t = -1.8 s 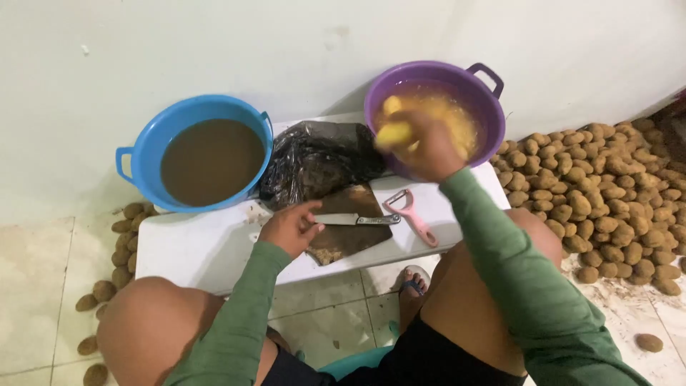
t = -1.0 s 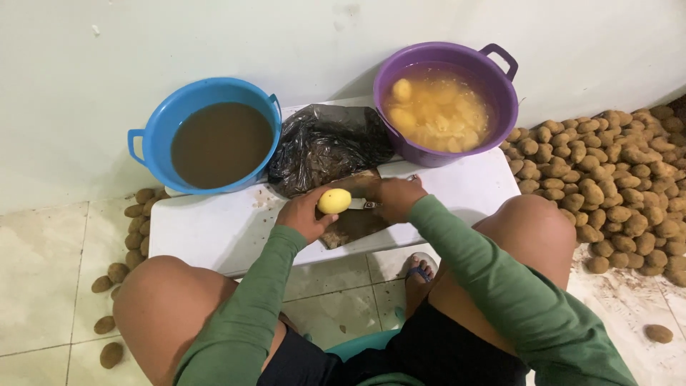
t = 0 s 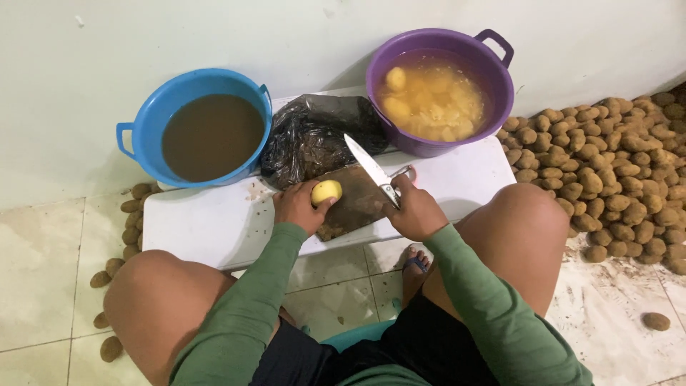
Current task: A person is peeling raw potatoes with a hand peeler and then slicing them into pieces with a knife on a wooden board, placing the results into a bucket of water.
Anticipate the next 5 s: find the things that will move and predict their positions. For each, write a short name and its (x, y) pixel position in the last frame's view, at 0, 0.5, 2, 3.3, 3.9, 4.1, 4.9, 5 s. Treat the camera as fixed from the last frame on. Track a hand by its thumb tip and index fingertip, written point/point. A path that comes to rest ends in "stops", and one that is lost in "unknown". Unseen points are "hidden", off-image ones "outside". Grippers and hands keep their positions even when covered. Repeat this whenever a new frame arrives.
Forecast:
peeled yellow potato: (326, 193) (336, 197) (338, 192) stops
steel knife: (374, 172) (358, 191) (342, 190) (342, 193) (337, 188) (336, 187) (341, 196) (341, 196)
left hand: (332, 198)/(318, 184) (336, 211)/(324, 185) (331, 205)/(325, 187) (332, 201)/(326, 185) (331, 200)/(326, 185) (332, 200)/(327, 184) (334, 202)/(335, 177) (334, 204)/(336, 177)
right hand: (384, 207)/(390, 189) (367, 209)/(369, 201) (358, 237)/(349, 200) (355, 236)/(347, 203) (350, 226)/(342, 196) (348, 223)/(342, 193) (353, 238)/(345, 200) (353, 239)/(344, 201)

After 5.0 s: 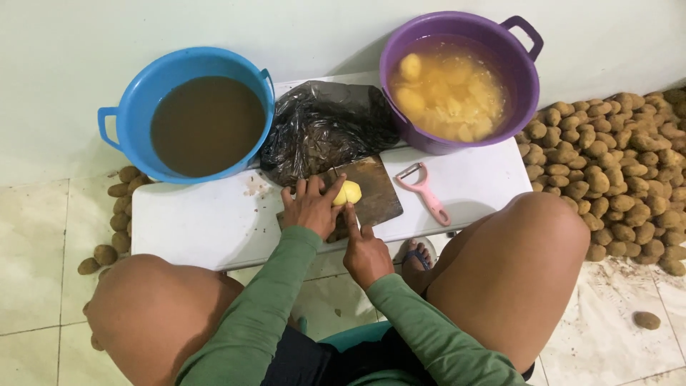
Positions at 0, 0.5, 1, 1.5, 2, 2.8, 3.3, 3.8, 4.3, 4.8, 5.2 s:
peeled yellow potato: (346, 193) (349, 196) (347, 196) (347, 193) (350, 191) (352, 182) (356, 195) stops
steel knife: (346, 198) (349, 206) (369, 250) (387, 215) (397, 188) (394, 194) (368, 197) (363, 199) (365, 206) stops
left hand: (338, 206)/(341, 178) (342, 210)/(351, 183) (338, 209)/(348, 181) (336, 209)/(334, 181) (349, 202)/(339, 175) (353, 192)/(345, 174) (350, 200)/(346, 188) (346, 202)/(340, 173) stops
right hand: (357, 244)/(350, 204) (357, 248)/(350, 208) (402, 309)/(381, 261) (404, 244)/(398, 214) (409, 212)/(404, 188) (404, 218)/(399, 199) (386, 240)/(379, 206) (380, 247)/(372, 210) (378, 254)/(369, 211) stops

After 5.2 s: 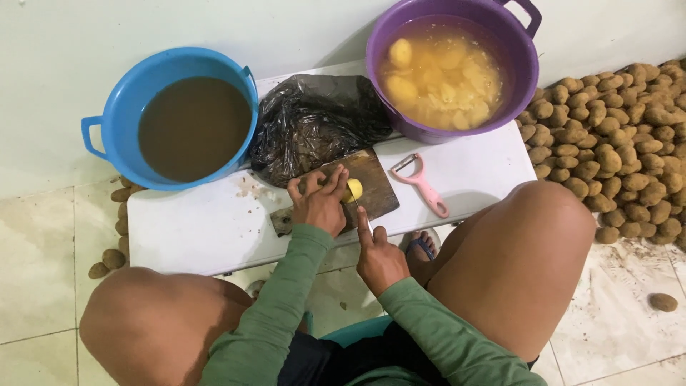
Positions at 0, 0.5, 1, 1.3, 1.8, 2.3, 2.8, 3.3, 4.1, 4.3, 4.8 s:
peeled yellow potato: (353, 190) (352, 189) (351, 191) (350, 193) (353, 188) (324, 174) (353, 188) (350, 192) (312, 175) (321, 176) (315, 175)
steel knife: (357, 204) (356, 205) (353, 206) (361, 224) (390, 238) (394, 224) (390, 220) (378, 214) stops
left hand: (334, 201)/(346, 173) (335, 201)/(345, 174) (340, 198)/(351, 181) (338, 191)/(334, 190) (334, 190)/(346, 182) (327, 184)/(327, 167) (341, 192)/(355, 179) (342, 197)/(363, 181) (317, 184)/(299, 179) (328, 185)/(309, 185) (323, 181)/(302, 175)
right hand: (370, 252)/(361, 208) (370, 251)/(360, 209) (371, 255)/(357, 210) (383, 277)/(369, 232) (415, 274)/(400, 242) (414, 258)/(404, 223) (409, 255)/(399, 222) (398, 252)/(388, 219) stops

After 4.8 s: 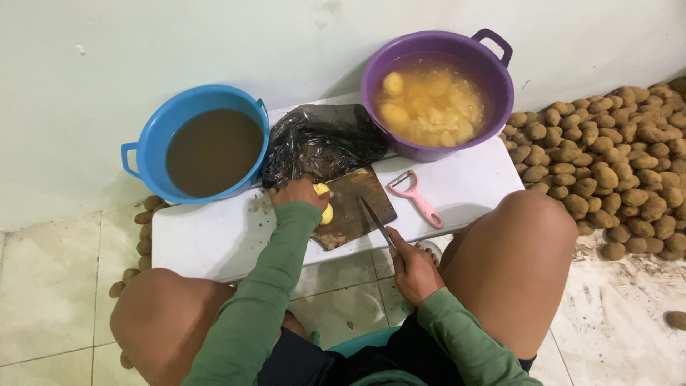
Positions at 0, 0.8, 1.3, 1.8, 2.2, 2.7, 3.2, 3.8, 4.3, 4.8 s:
peeled potato half: (326, 214) (326, 214) (326, 214) (326, 214) (326, 214) (326, 214) (326, 214) (327, 214) (344, 212) (348, 211)
steel knife: (379, 224) (378, 227) (378, 228) (376, 229) (376, 230) (372, 235) (372, 237) (368, 237) (375, 233) (368, 226)
left hand: (329, 195)/(310, 190) (317, 200)/(313, 191) (319, 199)/(316, 189) (328, 208)/(317, 189) (328, 208)/(321, 190) (328, 208)/(322, 192) (328, 209)/(322, 190) (335, 220)/(322, 204) (347, 223)/(340, 202) (350, 219)/(341, 201)
right hand: (398, 255)/(389, 227) (398, 255)/(390, 228) (397, 255)/(389, 229) (394, 257)/(386, 229) (391, 256)/(389, 228) (386, 263)/(387, 235) (385, 262)/(385, 237) (381, 261)/(377, 237) (386, 258)/(387, 233) (385, 259)/(378, 227)

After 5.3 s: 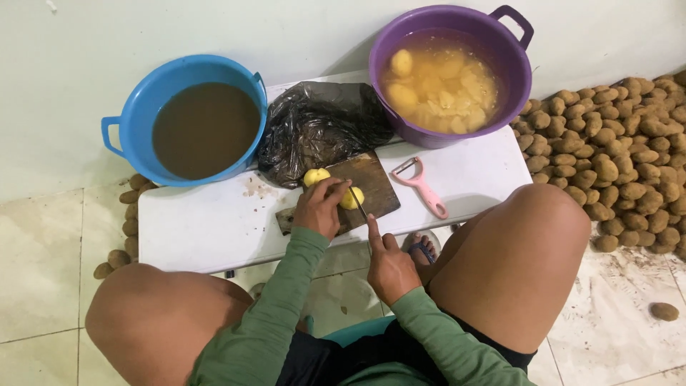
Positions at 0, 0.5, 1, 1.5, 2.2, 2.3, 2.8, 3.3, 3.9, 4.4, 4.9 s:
peeled yellow potato: (316, 177) (316, 177) (316, 177) (316, 177) (316, 177) (316, 177) (316, 177) (316, 177) (316, 177) (325, 178) (349, 191)
peeled potato half: (352, 198) (352, 195) (352, 194) (352, 190) (353, 188) (354, 191) (359, 199) (351, 206) (321, 207) (309, 197) (309, 197)
steel knife: (362, 211) (360, 207) (359, 209) (358, 209) (358, 211) (359, 211) (369, 229) (407, 224) (392, 185) (376, 153) (391, 176)
left hand: (335, 200)/(351, 180) (333, 199)/(350, 178) (334, 200)/(351, 182) (336, 200)/(348, 180) (339, 205)/(348, 182) (340, 204)/(348, 181) (343, 204)/(365, 187) (336, 211)/(348, 192) (310, 213)/(323, 190) (322, 181)/(325, 170) (348, 197)/(346, 179)
right hand: (380, 256)/(371, 216) (376, 253)/(370, 214) (374, 255)/(367, 215) (372, 255)/(364, 216) (371, 257)/(364, 216) (372, 257)/(364, 216) (391, 286)/(379, 240) (430, 261)/(419, 227) (408, 211)/(399, 175) (400, 167)/(393, 154) (407, 201)/(400, 177)

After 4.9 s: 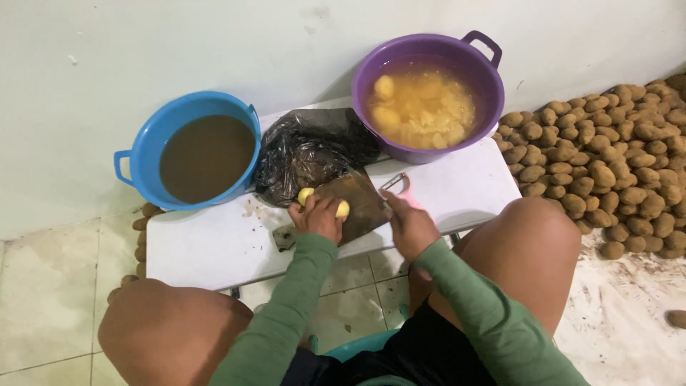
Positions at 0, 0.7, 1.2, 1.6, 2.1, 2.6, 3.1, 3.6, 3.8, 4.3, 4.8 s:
steel knife: (375, 193) (350, 215) (348, 217) (347, 215) (347, 215) (352, 224) (351, 220) stops
right hand: (391, 216)/(384, 193) (368, 254)/(358, 218) (364, 261)/(354, 224) (362, 257)/(354, 222) (360, 256)/(351, 220) (368, 270)/(358, 233) (366, 265)/(359, 228) (363, 263)/(356, 228) (362, 265)/(355, 227) (358, 256)/(350, 222) (366, 263)/(359, 228)

